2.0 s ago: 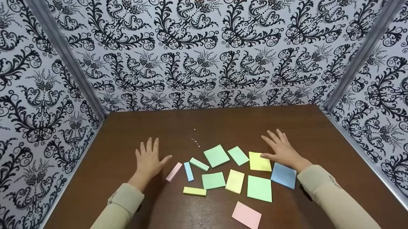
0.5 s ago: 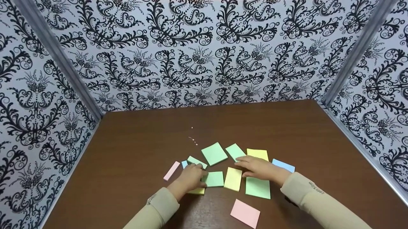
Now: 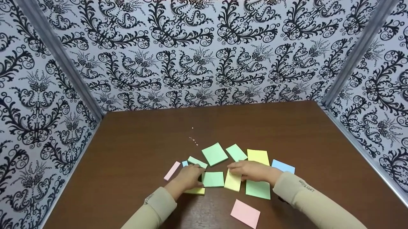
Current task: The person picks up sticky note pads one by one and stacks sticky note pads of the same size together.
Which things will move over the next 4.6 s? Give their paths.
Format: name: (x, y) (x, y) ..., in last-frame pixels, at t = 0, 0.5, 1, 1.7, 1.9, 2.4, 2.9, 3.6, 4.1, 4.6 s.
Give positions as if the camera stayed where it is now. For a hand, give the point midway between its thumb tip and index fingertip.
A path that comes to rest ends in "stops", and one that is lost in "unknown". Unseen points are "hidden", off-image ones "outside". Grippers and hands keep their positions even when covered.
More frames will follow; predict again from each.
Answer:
yellow rectangular sticky note pad: (233, 180) (233, 180) (234, 178) (234, 175) (233, 175) (233, 175) (233, 175) (233, 174) (234, 170) (221, 169)
right hand: (237, 177) (236, 178) (242, 178) (242, 179) (242, 179) (238, 179) (239, 177) (240, 177) (241, 172) (228, 171)

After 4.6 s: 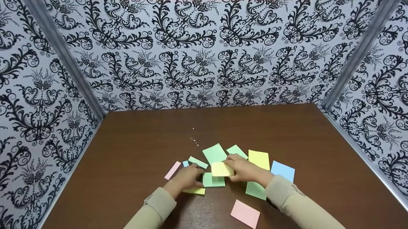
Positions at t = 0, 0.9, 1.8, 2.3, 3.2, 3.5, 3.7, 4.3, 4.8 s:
yellow rectangular sticky note pad: (222, 169) (213, 178) stops
right hand: (228, 172) (220, 181) (220, 183) (220, 183) (220, 183) (220, 182) (220, 182) (219, 181) (225, 171)

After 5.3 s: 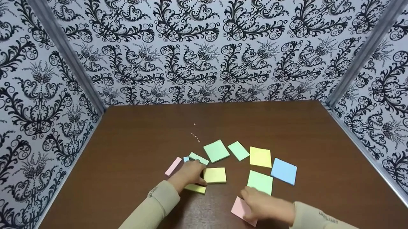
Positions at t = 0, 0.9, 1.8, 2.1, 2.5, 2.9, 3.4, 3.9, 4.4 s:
pink rectangular sticky note pad: (242, 211) (238, 203) (240, 206) (239, 206) (236, 206) (237, 206) (234, 205) (227, 203) (228, 199)
right hand: (246, 209) (244, 209) (241, 204) (242, 206) (241, 208) (240, 204) (233, 204) stops

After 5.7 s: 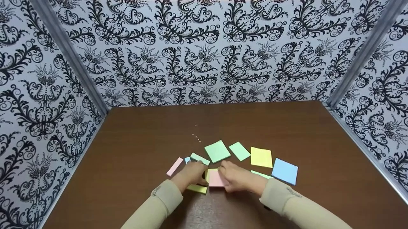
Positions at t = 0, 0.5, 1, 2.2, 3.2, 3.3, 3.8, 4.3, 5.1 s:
right hand: (224, 181) (222, 179) (221, 179) (220, 179) (223, 178) (223, 179) (225, 179) (224, 179) (246, 154)

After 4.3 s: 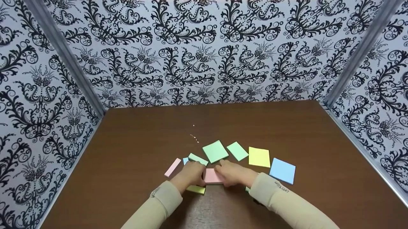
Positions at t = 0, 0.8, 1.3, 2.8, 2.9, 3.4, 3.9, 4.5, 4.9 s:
green rectangular sticky note pad: (237, 151) (237, 151) (235, 151) (237, 165) (237, 167) (236, 169) stops
right hand: (222, 179) (244, 154) (241, 161) (242, 176) (242, 173) (239, 175) (237, 178) (240, 171) (241, 170)

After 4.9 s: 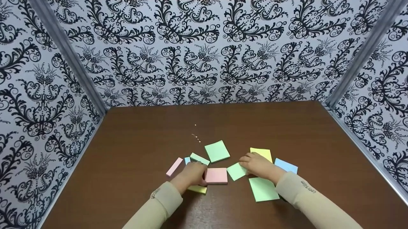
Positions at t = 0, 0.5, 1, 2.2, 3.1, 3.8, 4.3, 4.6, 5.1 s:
green rectangular sticky note pad: (238, 170) (237, 169) (238, 166) (218, 174) stops
right hand: (243, 170) (244, 171) (245, 169) (225, 177) (223, 177) stops

